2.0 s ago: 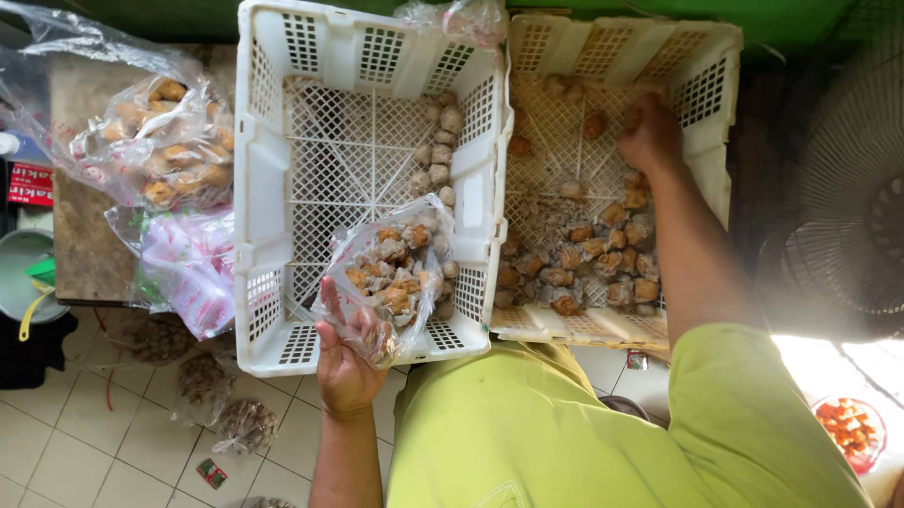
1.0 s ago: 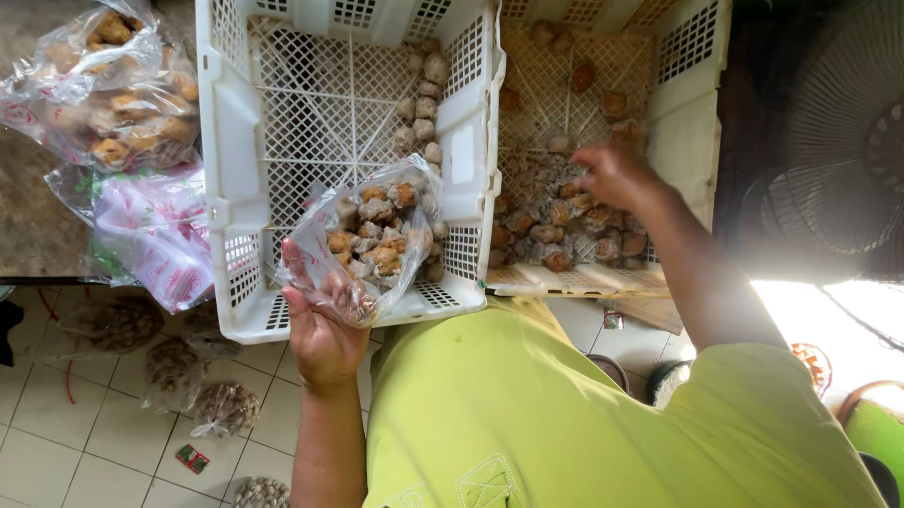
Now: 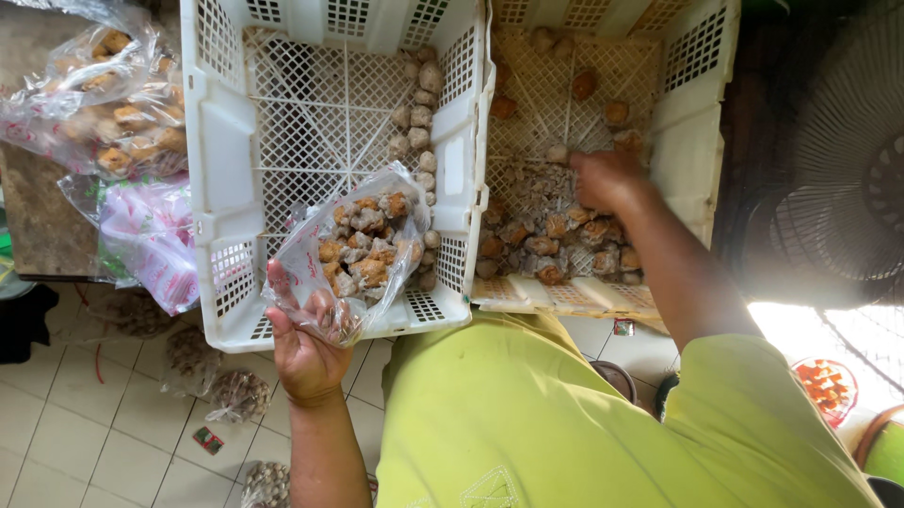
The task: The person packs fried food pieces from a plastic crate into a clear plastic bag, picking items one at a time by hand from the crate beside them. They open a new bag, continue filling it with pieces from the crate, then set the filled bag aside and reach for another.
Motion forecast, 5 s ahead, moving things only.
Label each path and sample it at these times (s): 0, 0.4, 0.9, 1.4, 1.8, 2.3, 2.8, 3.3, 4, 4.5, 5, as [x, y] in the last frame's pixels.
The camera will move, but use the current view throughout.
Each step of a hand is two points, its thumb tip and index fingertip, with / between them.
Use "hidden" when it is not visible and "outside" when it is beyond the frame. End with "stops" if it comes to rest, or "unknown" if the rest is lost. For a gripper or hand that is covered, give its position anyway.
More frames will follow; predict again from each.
golden fried piece: hidden [532, 177] [549, 171] [462, 212] hidden hidden hidden hidden hidden hidden hidden
round brown fried piece: [583, 85] [583, 85] [583, 85] [583, 85] [583, 85] [583, 85] [583, 85] [577, 91] [451, 185] [345, 264] [344, 264]
golden fried piece: [616, 113] [616, 113] [616, 113] [616, 113] [616, 113] [616, 113] [616, 113] [616, 113] [616, 113] [626, 150] [629, 117]
left hand: [267, 313]/[275, 266] [269, 315]/[276, 267] [286, 299]/[298, 249] [292, 294]/[309, 244] [281, 303]/[293, 256] [276, 308]/[287, 260] stops
right hand: [586, 190]/[578, 165] [575, 146]/[580, 139] [547, 175]/[543, 150] [467, 230]/[459, 192] [559, 139]/[567, 116] [584, 103]/[581, 98] [511, 116]/[509, 104] [575, 96]/[584, 48] [381, 285]/[357, 249] [626, 166]/[642, 125] [613, 107]/[622, 95]

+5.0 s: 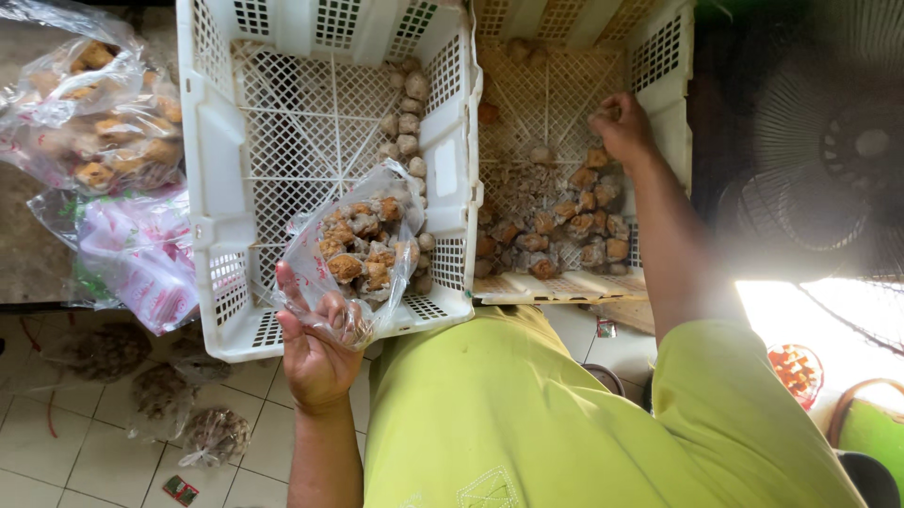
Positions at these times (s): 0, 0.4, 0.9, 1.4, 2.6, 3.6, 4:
clear plastic bag of fried pieces: [356, 251] [358, 249] [358, 254] [362, 252] [374, 224] [371, 223] [367, 227]
golden fried piece: [605, 116] [464, 219] hidden hidden hidden hidden hidden
brown and grey fried piece: [596, 158] [596, 158] [538, 158] [485, 158] hidden hidden hidden
left hand: [277, 315]/[283, 267] [281, 311]/[288, 263] [282, 313]/[288, 265] [292, 307]/[303, 255] [286, 262]/[305, 227] [285, 283]/[306, 238] [289, 276]/[314, 232]
right hand: [586, 111]/[592, 100] [468, 191]/[444, 193] [577, 149]/[575, 119] [495, 163]/[481, 136] [462, 168]/[453, 151] [501, 229]/[492, 207] [351, 236]/[359, 183]

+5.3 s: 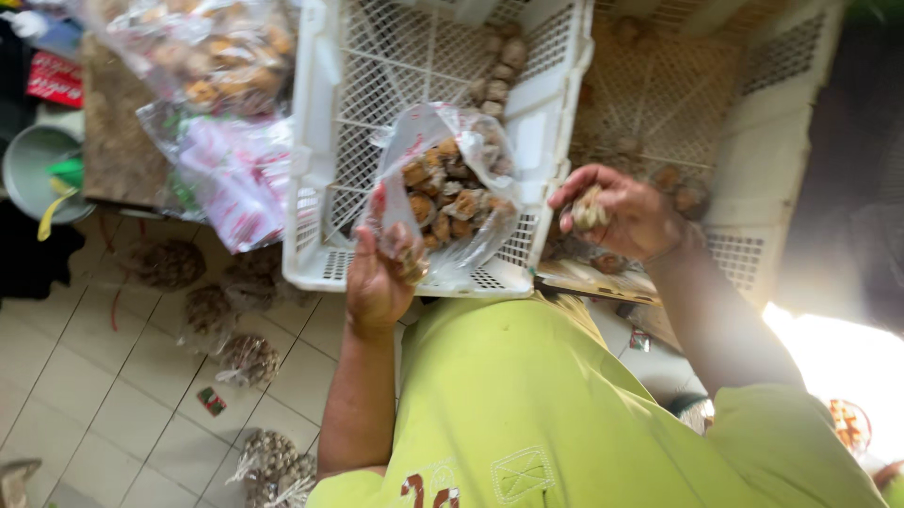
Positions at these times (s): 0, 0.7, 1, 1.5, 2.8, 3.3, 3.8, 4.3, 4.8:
brown and grey fried piece: hidden hidden hidden hidden hidden [661, 172] [644, 160] [629, 149] [624, 144]
right hand: [598, 198]/[565, 187] [606, 199]/[603, 184] [621, 200]/[616, 183] [450, 222]/[435, 194] [558, 225]/[540, 220] [545, 199]/[542, 193] [658, 170]/[664, 150] [618, 169]/[636, 136] [623, 144]/[619, 137]

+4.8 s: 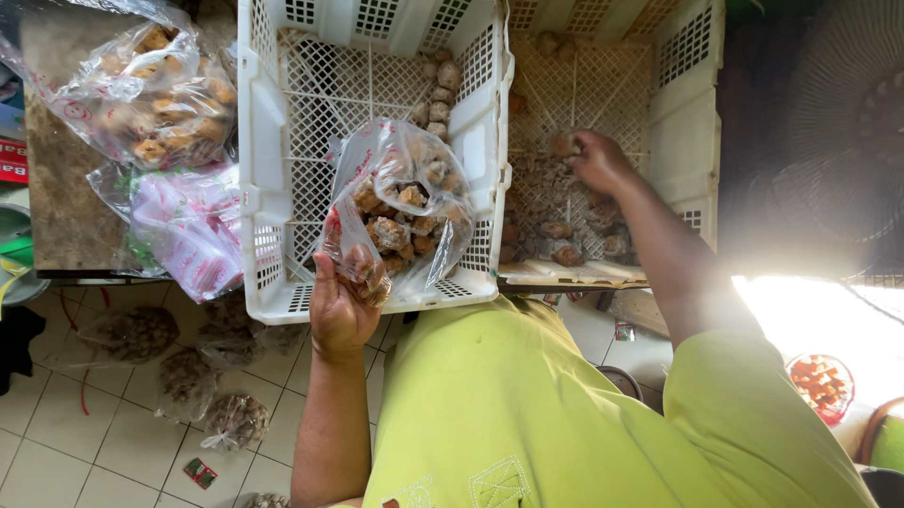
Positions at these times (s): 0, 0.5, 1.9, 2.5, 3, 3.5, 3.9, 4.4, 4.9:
brown and grey fried piece: hidden hidden hidden hidden [605, 177] [393, 244] [393, 234] stops
brown and grey fried piece: hidden hidden hidden hidden hidden hidden hidden [610, 181] [562, 199]
right hand: [565, 146]/[561, 140] [575, 147]/[567, 133] [557, 193]/[544, 181] [558, 186]/[557, 175] [600, 187]/[598, 175] [401, 238]/[380, 208] [517, 167]/[518, 129] [612, 225]/[609, 200] [573, 194]/[555, 187]

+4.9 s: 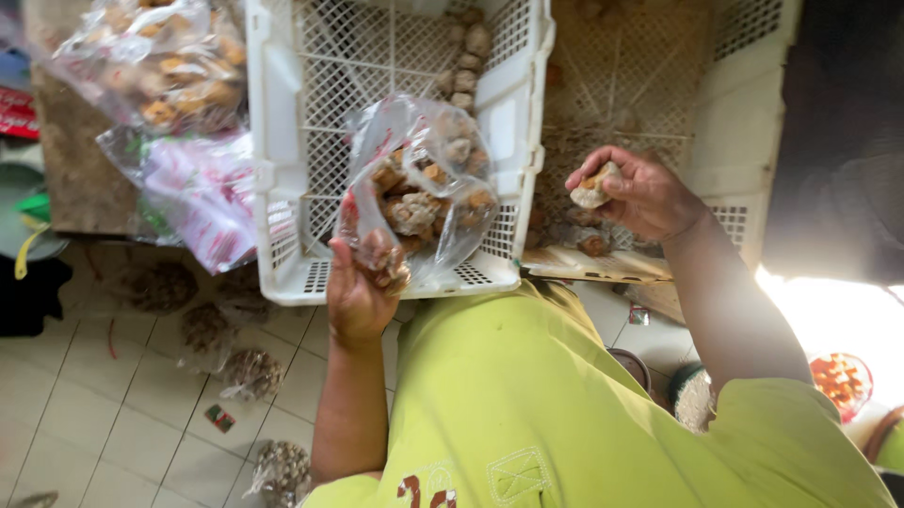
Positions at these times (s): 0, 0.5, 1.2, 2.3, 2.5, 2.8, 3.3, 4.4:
golden fried piece: hidden [648, 162] [598, 198] hidden hidden hidden hidden hidden
brown and grey fried piece: [577, 218] [577, 218] [577, 218] [577, 218] [574, 215] [603, 179] [613, 177] hidden
right hand: [606, 182]/[586, 172] [510, 202]/[502, 189] [600, 199]/[585, 183] [627, 165]/[637, 136] [573, 235]/[569, 207] [600, 210]/[590, 180] [626, 176]/[604, 168] [611, 229]/[594, 209]

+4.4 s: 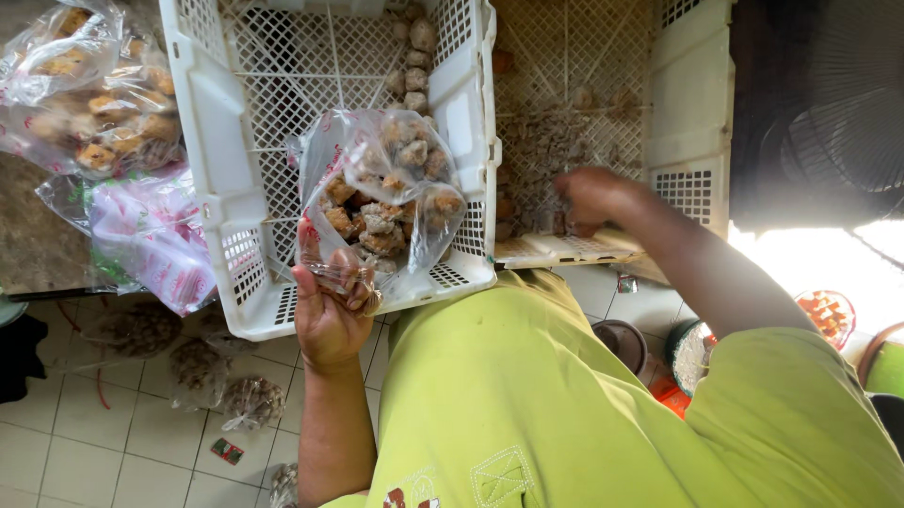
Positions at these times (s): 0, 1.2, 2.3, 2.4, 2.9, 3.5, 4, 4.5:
oval brown fried piece: [582, 226] [385, 238] hidden hidden hidden hidden hidden hidden
brown and grey fried piece: hidden hidden [550, 175] [514, 212] hidden hidden hidden hidden
right hand: [586, 207]/[566, 189] [404, 250]/[382, 227] [558, 176]/[531, 166] [520, 206]/[485, 202] [409, 168]/[406, 107] [516, 214]/[489, 206] [504, 183]/[501, 166] [524, 165]/[503, 165]

